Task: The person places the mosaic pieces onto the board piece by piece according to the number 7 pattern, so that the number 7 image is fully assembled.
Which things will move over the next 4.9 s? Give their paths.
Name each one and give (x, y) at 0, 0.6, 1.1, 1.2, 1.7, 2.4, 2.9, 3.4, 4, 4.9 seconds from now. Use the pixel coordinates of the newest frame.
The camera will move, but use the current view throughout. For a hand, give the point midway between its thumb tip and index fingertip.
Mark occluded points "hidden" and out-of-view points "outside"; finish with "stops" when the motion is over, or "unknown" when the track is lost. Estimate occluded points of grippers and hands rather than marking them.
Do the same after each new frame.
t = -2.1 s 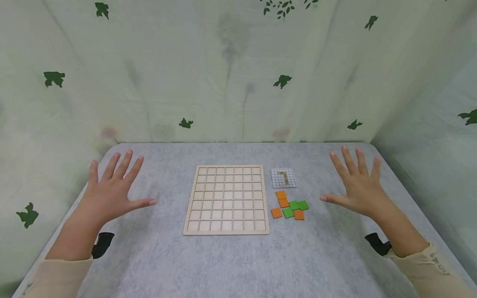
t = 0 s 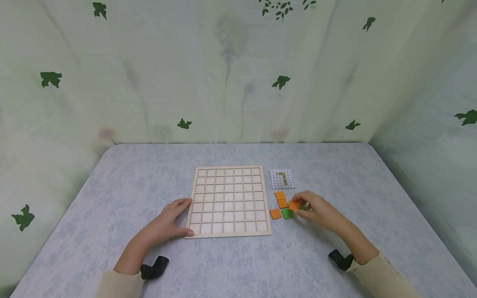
orange square tile: (294, 206) (244, 173) (222, 174) (221, 176) (219, 180) stops
green square tile: (302, 206) (302, 206) (302, 206) (302, 206) (302, 206) (302, 206) (302, 206) (302, 207) (301, 202) (239, 169)
right hand: (285, 207) (237, 173) (215, 173) (215, 176) (211, 180) (238, 164) (280, 184) (291, 204) (291, 202) (231, 170)

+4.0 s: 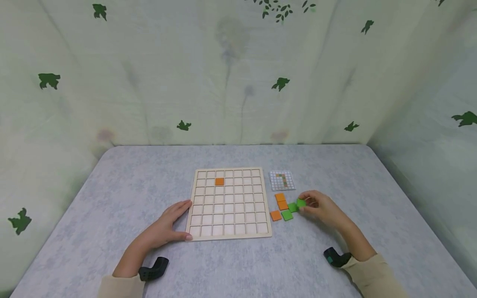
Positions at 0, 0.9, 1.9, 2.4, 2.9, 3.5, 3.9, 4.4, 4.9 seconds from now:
green square tile: (301, 204) (239, 170) (228, 181) stops
orange square tile: (280, 198) (280, 198) (280, 198) (280, 198) (280, 198) (279, 195) (279, 194) (256, 176) (240, 177)
right hand: (292, 203) (232, 171) (218, 181) (240, 167) (268, 187) (271, 194) (271, 194) (249, 177) (231, 177)

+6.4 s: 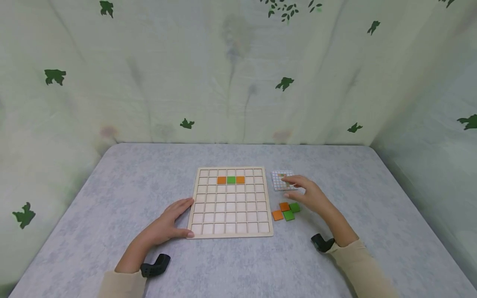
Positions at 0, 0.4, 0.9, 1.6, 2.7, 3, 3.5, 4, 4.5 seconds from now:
green square tile: (294, 208) (294, 207) (293, 204) (249, 174) (241, 188) stops
orange square tile: (278, 215) (278, 215) (278, 215) (278, 215) (278, 215) (278, 215) (278, 215) (277, 215) (270, 205)
right hand: (276, 187) (286, 206) (285, 205) (242, 175) (233, 185) (243, 178) (266, 197) (267, 216) (260, 207)

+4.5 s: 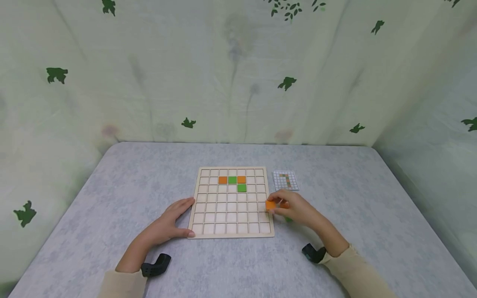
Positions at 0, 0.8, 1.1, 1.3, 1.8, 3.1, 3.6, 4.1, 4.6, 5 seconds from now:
orange square tile: (271, 205) (243, 197) stops
green square tile: (288, 219) (288, 219) (288, 219) (288, 219) (288, 219) (281, 212) (251, 201) (243, 205) stops
right hand: (261, 207) (234, 196) (233, 197) (233, 196) (253, 188) (271, 213) (243, 202) (234, 206) (236, 202) (258, 200)

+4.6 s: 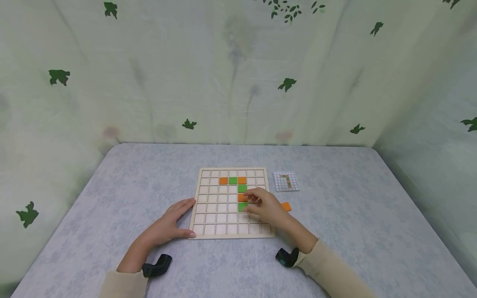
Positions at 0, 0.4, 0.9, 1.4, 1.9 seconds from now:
orange square tile: (286, 207) (286, 207) (286, 206) (284, 206) (253, 208)
right hand: (236, 202) (258, 200) (277, 206) (275, 207) (246, 208)

